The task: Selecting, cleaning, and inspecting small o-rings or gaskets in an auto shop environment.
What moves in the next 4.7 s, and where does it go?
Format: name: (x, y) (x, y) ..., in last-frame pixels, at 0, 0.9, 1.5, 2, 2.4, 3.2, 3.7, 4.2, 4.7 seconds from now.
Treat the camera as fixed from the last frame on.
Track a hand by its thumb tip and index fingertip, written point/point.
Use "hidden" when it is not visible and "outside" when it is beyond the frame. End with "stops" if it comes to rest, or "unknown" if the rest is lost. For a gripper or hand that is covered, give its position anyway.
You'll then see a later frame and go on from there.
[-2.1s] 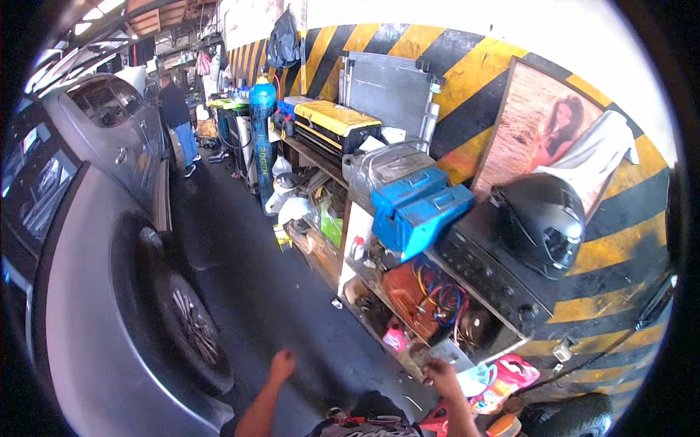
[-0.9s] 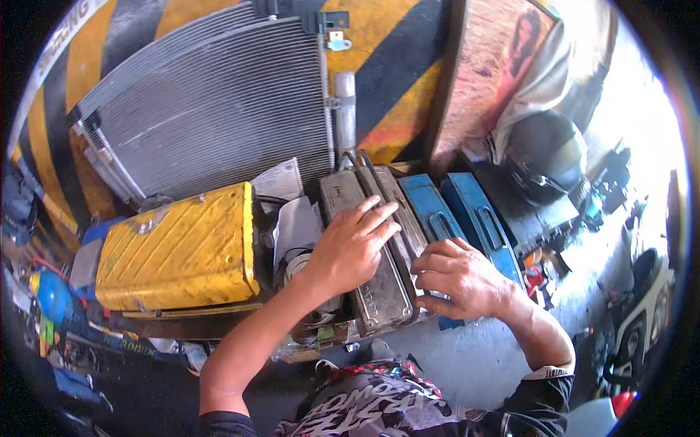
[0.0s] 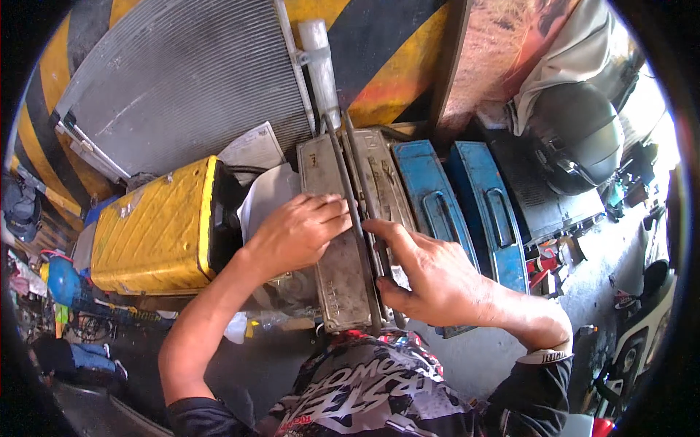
gray metal cantilever toolbox: (355, 227) (383, 224) (382, 222) (374, 227) (368, 232) (378, 230) (369, 223) stops
left hand: (325, 234)/(346, 215) (281, 299)/(293, 278) (339, 306)/(338, 293) (343, 308)/(342, 295) (323, 261)/(316, 253) (329, 206)/(337, 188) (268, 329)/(273, 319) (299, 335)/(306, 327) (303, 341)/(313, 335)
right hand: (389, 287)/(380, 225) (475, 249)/(460, 220) (491, 244)/(491, 222) (484, 251)/(480, 234) (482, 250)/(479, 233) (506, 243)/(515, 216) (371, 311)/(374, 305) (376, 307)/(381, 306) (365, 307)/(373, 306)

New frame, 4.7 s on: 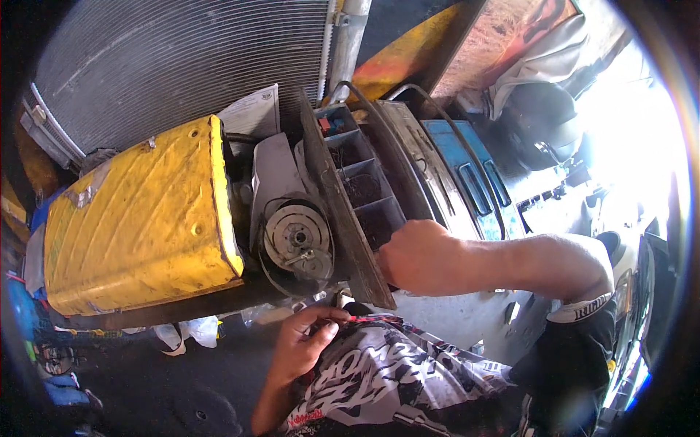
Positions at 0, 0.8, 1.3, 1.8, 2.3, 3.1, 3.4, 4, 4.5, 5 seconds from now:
bunch of small black o-rings: hidden hidden hidden (477, 162) (495, 228) (495, 225) (513, 222) hidden hidden hidden
left hand: (335, 325)/(344, 315) (303, 299)/(312, 291) (305, 300)/(312, 292) (283, 310)/(284, 299) (290, 274)/(290, 264) (305, 285)/(303, 271) (316, 296)/(317, 282) (290, 325)/(293, 314) (278, 310)/(284, 299) (177, 323)/(175, 310)
right hand: (405, 272)/(409, 270) (406, 256)/(400, 252) (403, 252)/(396, 246) (501, 174)/(493, 159) (507, 236)/(504, 224) (492, 231)/(497, 222) (505, 230)/(508, 221) (401, 254)/(380, 245) (403, 272)/(391, 259) (422, 255)/(388, 232)

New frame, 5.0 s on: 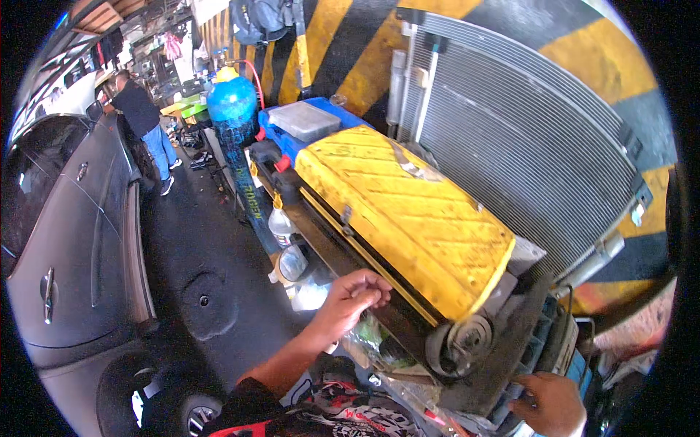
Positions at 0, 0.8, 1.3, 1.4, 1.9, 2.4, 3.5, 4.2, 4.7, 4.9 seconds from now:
clear plastic o-ring organizer box: (303, 119) (305, 121) (314, 95) (339, 114) (423, 216) (424, 219) (421, 218) (420, 229) (430, 230) (423, 225)
left hand: (378, 294)/(386, 288) (279, 107)/(286, 113) (275, 77)/(283, 82) (292, 91)/(301, 98) (350, 228)/(381, 193) (362, 227)/(380, 216) (372, 214)/(385, 207) (448, 122)/(456, 111) (384, 167)/(404, 151) (355, 187)/(384, 165)
right hand: (522, 405)/(522, 380) (304, 143)/(298, 115) (323, 135)/(348, 81) (364, 171)/(375, 98) (448, 299)/(466, 231) (440, 285)/(454, 260) (441, 287)/(463, 257) (442, 301)/(468, 283) (456, 275)/(465, 281) (443, 274)/(460, 269)

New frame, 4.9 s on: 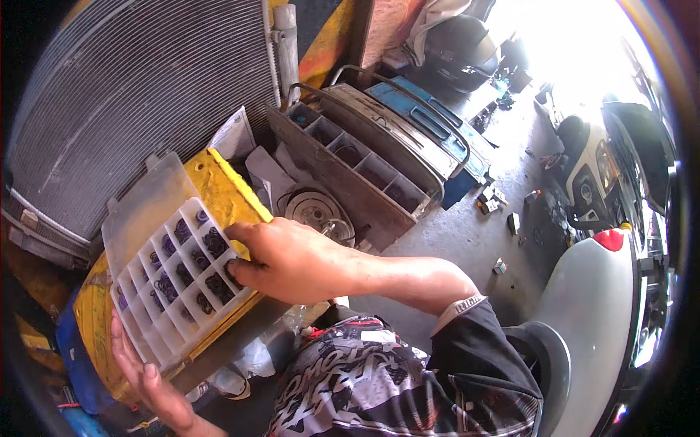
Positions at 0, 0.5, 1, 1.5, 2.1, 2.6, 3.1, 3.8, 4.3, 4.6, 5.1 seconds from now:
clear plastic o-ring organizer box: (180, 282) (212, 337) (321, 374) (427, 349) (459, 345) (465, 349) (460, 350) (452, 343) (457, 310) (465, 282) (474, 265)
small dark o-ring: hidden hidden hidden hidden hidden hidden (473, 345) (484, 330) (488, 179) (462, 168) (453, 167)
left hand: (145, 369)/(115, 315) (186, 409)/(144, 358) (290, 420)/(278, 378) (396, 373)/(391, 345) (441, 358)/(439, 332) (449, 362)/(446, 333) (441, 366)/(441, 339) (429, 363)/(431, 337) (436, 324)/(436, 300) (445, 289)/(446, 268) (454, 272)/(456, 255)
right hand: (242, 269)/(239, 237) (309, 316)/(292, 278) (392, 352)/(381, 321) (469, 348)/(467, 326) (469, 349)/(468, 343) (469, 349)/(469, 346) (491, 341)/(488, 343) (500, 331)/(500, 330) (506, 194)/(502, 185) (481, 172)/(476, 165) (487, 171)/(481, 168)

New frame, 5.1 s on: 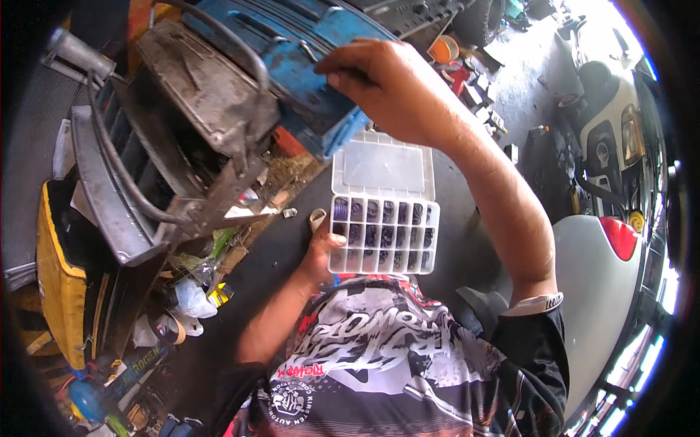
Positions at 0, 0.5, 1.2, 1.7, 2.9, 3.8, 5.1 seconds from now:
clear plastic o-ring organizer box: (384, 232) (412, 234) (467, 231) (471, 232) (460, 232) stops
small dark o-ring: (322, 79) (308, 90) stops
left hand: (340, 242)/(359, 211) (368, 249)/(376, 216) (443, 243)/(443, 210) (448, 247)/(449, 213) (432, 242)/(433, 210) (429, 242)/(434, 213) (422, 247)/(429, 217)
right hand: (337, 81)/(334, 76) (480, 216)/(476, 207) (486, 245)/(485, 235) (491, 238)/(493, 230) (511, 233)/(510, 225) (513, 242)/(512, 234) (499, 262)/(497, 254)

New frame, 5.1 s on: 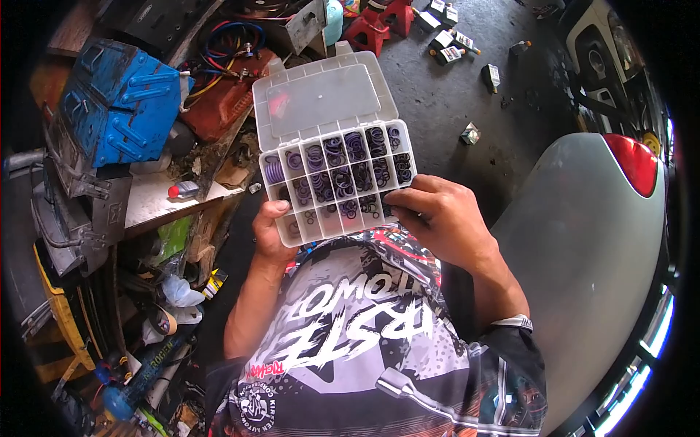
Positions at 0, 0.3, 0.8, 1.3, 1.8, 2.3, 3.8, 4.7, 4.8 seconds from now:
clear plastic o-ring organizer box: (339, 180) (340, 181) (335, 180) (337, 180) (335, 172) (320, 181) (281, 153) (302, 150) (297, 146)
small black o-ring: hidden hidden (386, 196) (389, 204) (395, 165) (143, 49) (105, 83) stops
left hand: (280, 206)/(300, 166) (286, 206)/(305, 168) (282, 205)/(299, 167) (284, 205)/(298, 168) (281, 200)/(297, 161) (280, 212)/(290, 166) (218, 175)/(245, 145) (250, 171)/(271, 139) (249, 172)/(270, 132)
right hand: (403, 213)/(397, 201) (407, 212)/(407, 207) (398, 194)/(390, 189) (398, 206)/(394, 198) (399, 171)/(399, 175) (183, 49)/(193, 45) (354, 179)/(349, 168) (346, 185)/(345, 180) (346, 180)/(345, 177)

